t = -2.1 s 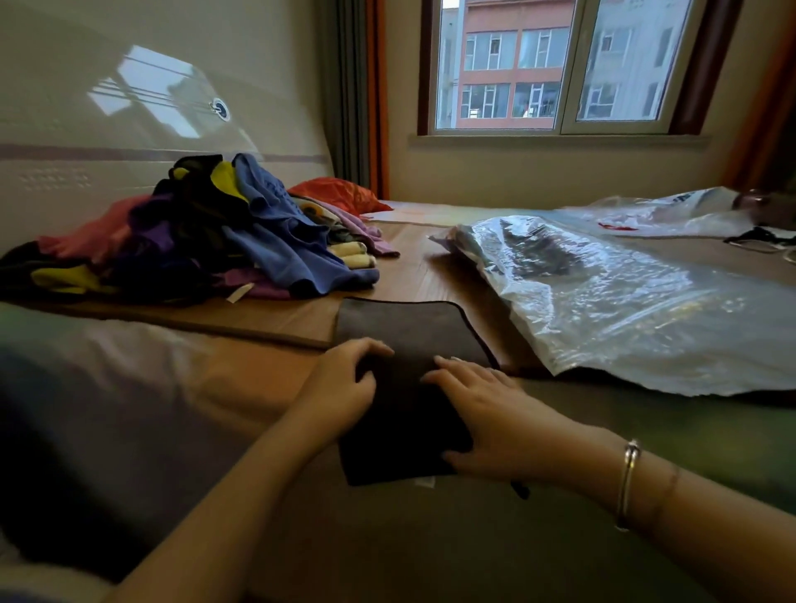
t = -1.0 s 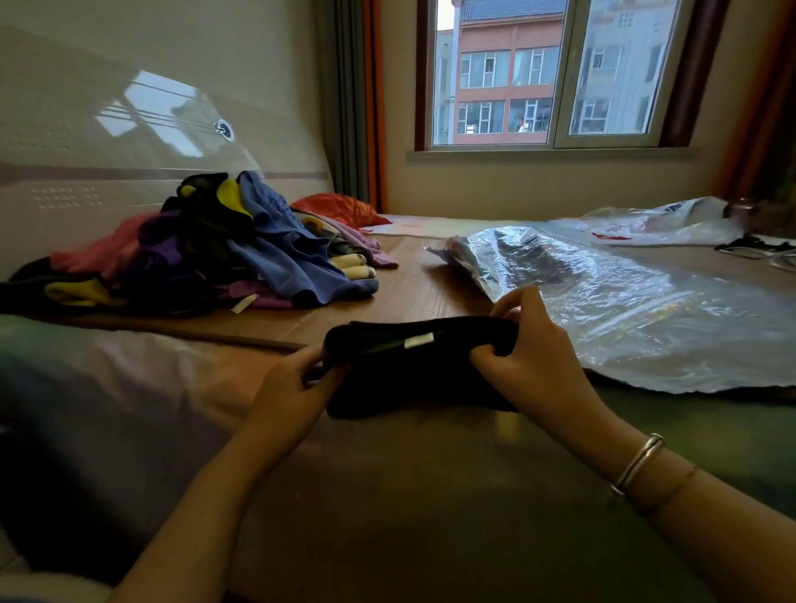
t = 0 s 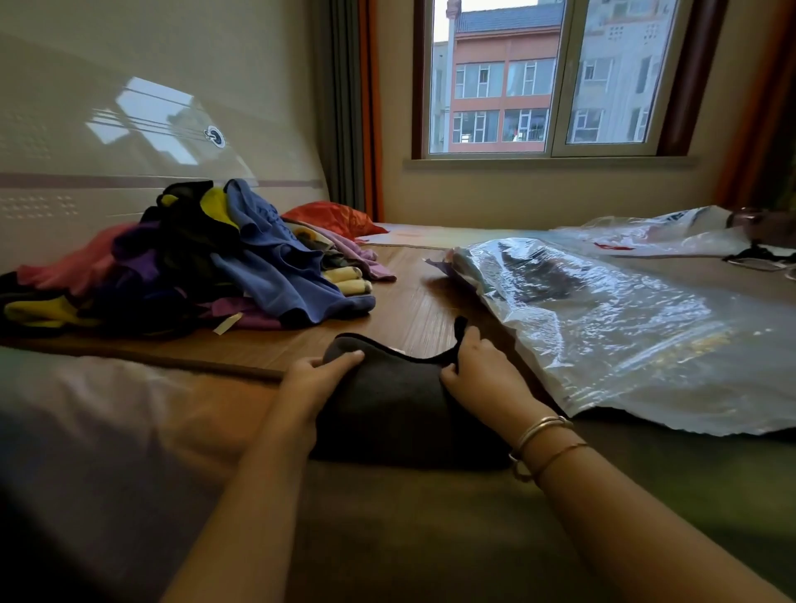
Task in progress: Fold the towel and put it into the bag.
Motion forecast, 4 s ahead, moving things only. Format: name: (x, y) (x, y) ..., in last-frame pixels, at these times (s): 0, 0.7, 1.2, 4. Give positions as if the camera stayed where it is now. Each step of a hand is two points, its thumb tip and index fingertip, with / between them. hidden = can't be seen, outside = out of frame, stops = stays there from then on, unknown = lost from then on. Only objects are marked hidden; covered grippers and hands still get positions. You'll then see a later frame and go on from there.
dark brown towel: (400, 408) (691, 521) (764, 390) (507, 296)
clear plastic bag: (628, 336) (628, 336) (628, 336) (594, 357)
left hand: (364, 349)/(348, 363) (664, 406)/(650, 335) (637, 376)/(614, 326) (514, 341)/(495, 368)
right hand: (450, 360)/(466, 334) (738, 479)/(706, 447) outside (519, 284)/(515, 281)

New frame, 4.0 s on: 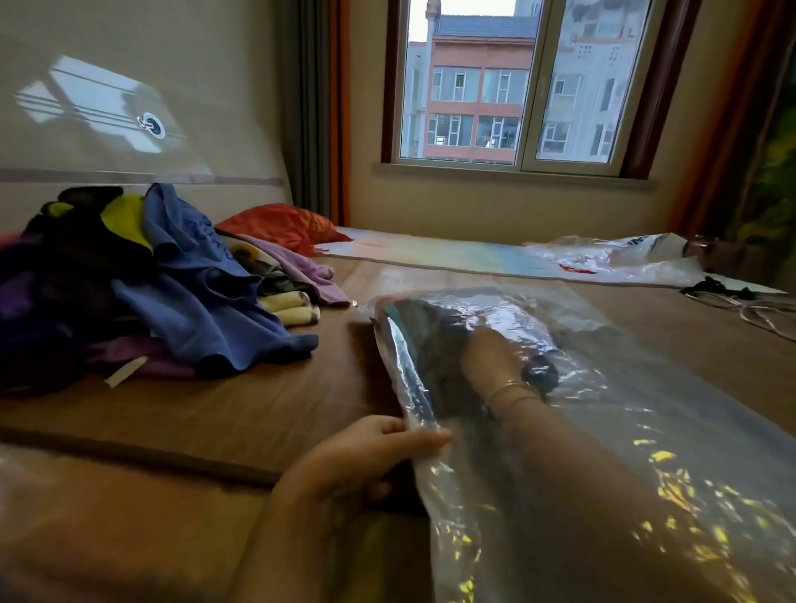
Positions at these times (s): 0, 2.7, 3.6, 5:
clear plastic bag: (560, 429) (559, 386) (563, 370) (563, 370)
blue towel with bear print: (205, 292) (205, 292) (205, 292) (293, 416)
left hand: (468, 436)/(446, 458) (390, 417)/(386, 423) (170, 446)/(176, 429) (241, 483)/(235, 463)
right hand: (481, 336)/(477, 329) (483, 457)/(475, 418) (269, 453)/(283, 451) (432, 523)/(438, 521)

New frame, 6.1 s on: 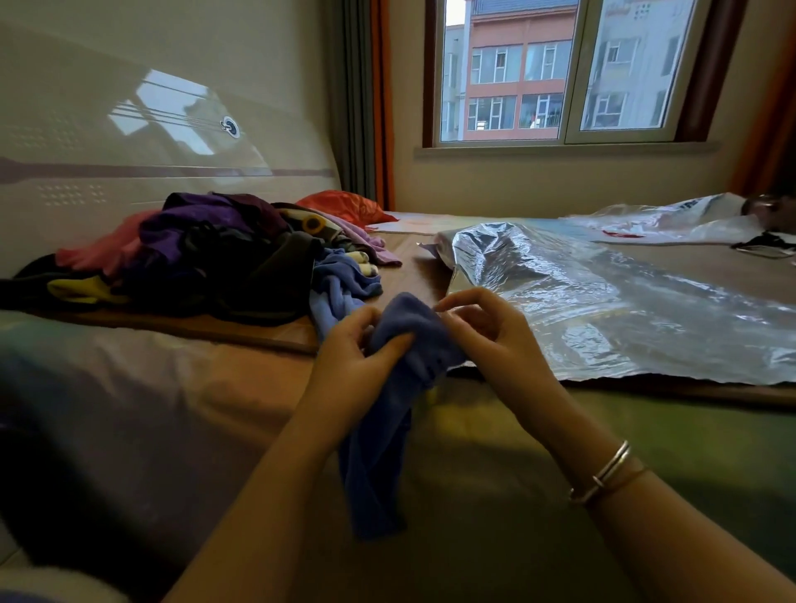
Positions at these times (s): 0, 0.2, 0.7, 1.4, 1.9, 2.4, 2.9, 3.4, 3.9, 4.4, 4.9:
blue towel with bear print: (388, 367) (381, 369) (380, 371) (391, 407) (375, 411) (463, 466) (460, 470) (464, 487) (490, 491) (417, 488) (507, 507)
left hand: (410, 330)/(400, 335) (381, 317)/(378, 302) (369, 307)/(372, 293) (419, 361)/(417, 337) (358, 324)/(356, 297) (454, 400)/(451, 392) (451, 403)/(444, 391) (465, 375)/(453, 410) (445, 381)/(432, 381) (365, 381)/(371, 391) (508, 417)/(526, 429)
right hand: (439, 319)/(436, 312) (423, 376)/(412, 355) (413, 370)/(402, 356) (428, 341)/(444, 341) (459, 377)/(476, 368) (543, 409)/(577, 421) (540, 419)/(571, 417) (564, 377)/(565, 375) (586, 402)/(590, 406) (453, 446)/(468, 409) (568, 424)/(536, 407)

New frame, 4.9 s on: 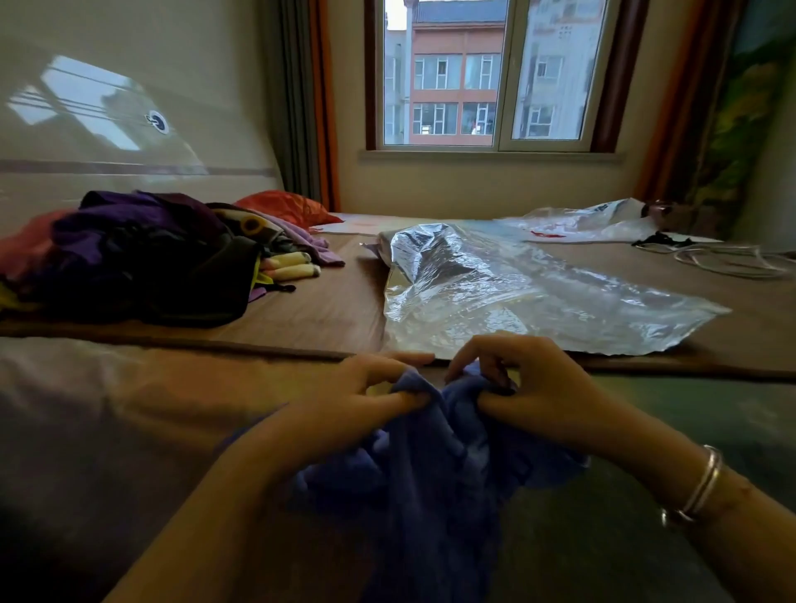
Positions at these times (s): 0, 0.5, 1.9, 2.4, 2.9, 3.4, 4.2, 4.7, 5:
blue towel with bear print: (435, 472) (483, 480) (498, 480) (456, 491) (468, 489) (477, 487) (429, 491) (435, 492) (418, 498)
left hand: (429, 389)/(443, 398) (460, 384)/(474, 387) (466, 390)/(445, 398) (456, 377)/(461, 371) (433, 371)/(421, 362) (441, 388)/(438, 379) (441, 372)/(433, 360) (443, 366)/(426, 364) (455, 360)/(439, 355)
right hand: (478, 391)/(451, 379) (501, 371)/(490, 355) (539, 307)/(535, 328) (461, 369)/(450, 361) (483, 375)/(474, 370) (457, 344)/(442, 359) (444, 356)/(439, 356) (446, 385)/(438, 364) (442, 376)/(439, 370)

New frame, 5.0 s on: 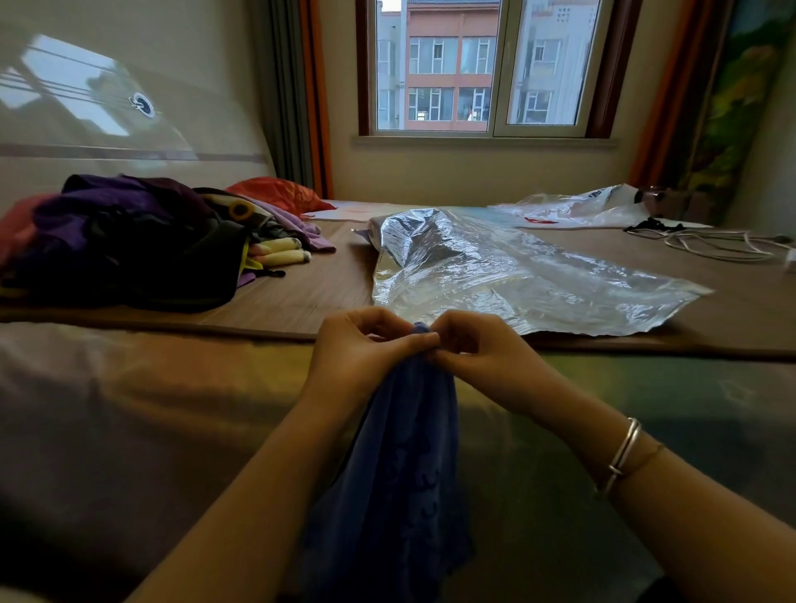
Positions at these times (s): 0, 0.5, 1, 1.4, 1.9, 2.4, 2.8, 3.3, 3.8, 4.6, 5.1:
blue towel with bear print: (400, 472) (456, 456) (456, 432) (421, 439) (395, 422) (417, 361) (409, 379) (411, 393) (416, 392) (410, 391) (399, 384)
left hand: (437, 338)/(422, 334) (434, 390)/(426, 387) (390, 381)/(387, 388) (379, 332)/(333, 343) (332, 287)/(284, 299) (270, 228)/(280, 231) (285, 268)/(299, 259) (362, 347)/(371, 333) (433, 375)/(424, 324) (437, 399)/(434, 345) (513, 499)/(487, 401)
right hand: (426, 355)/(423, 349) (457, 308)/(454, 312) (530, 265)/(522, 275) (548, 254)/(540, 268) (584, 230)/(568, 236) (575, 179)/(565, 192) (494, 249)/(491, 259) (486, 337)/(503, 319) (544, 400)/(540, 413) (529, 483)/(498, 463) (514, 403)/(514, 392)

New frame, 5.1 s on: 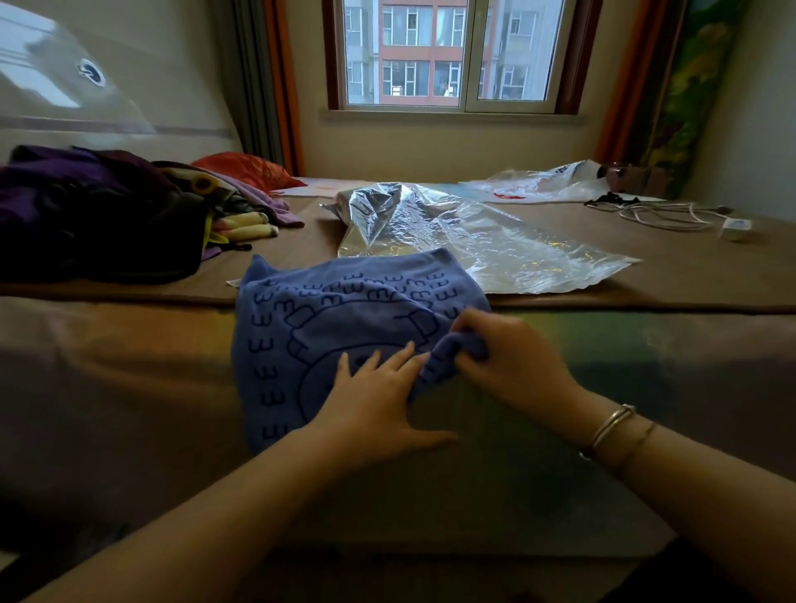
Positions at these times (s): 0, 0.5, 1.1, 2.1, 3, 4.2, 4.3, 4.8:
blue towel with bear print: (354, 338) (366, 305) (358, 298) (385, 327) (399, 308) (391, 253) (378, 250) (449, 265)
left hand: (454, 431)/(436, 352) (268, 317)/(276, 310) (280, 263)/(269, 264) (291, 310)/(275, 321) (378, 217)/(407, 243) (367, 214)/(342, 198) (345, 214)/(331, 210) (383, 228)/(404, 229)
right hand: (457, 350)/(457, 341) (458, 227)/(459, 229) (432, 243)/(445, 242) (464, 287)/(464, 299) (404, 235)/(380, 241) (420, 303)/(442, 306) (425, 293)/(450, 300) (510, 229)/(500, 247)

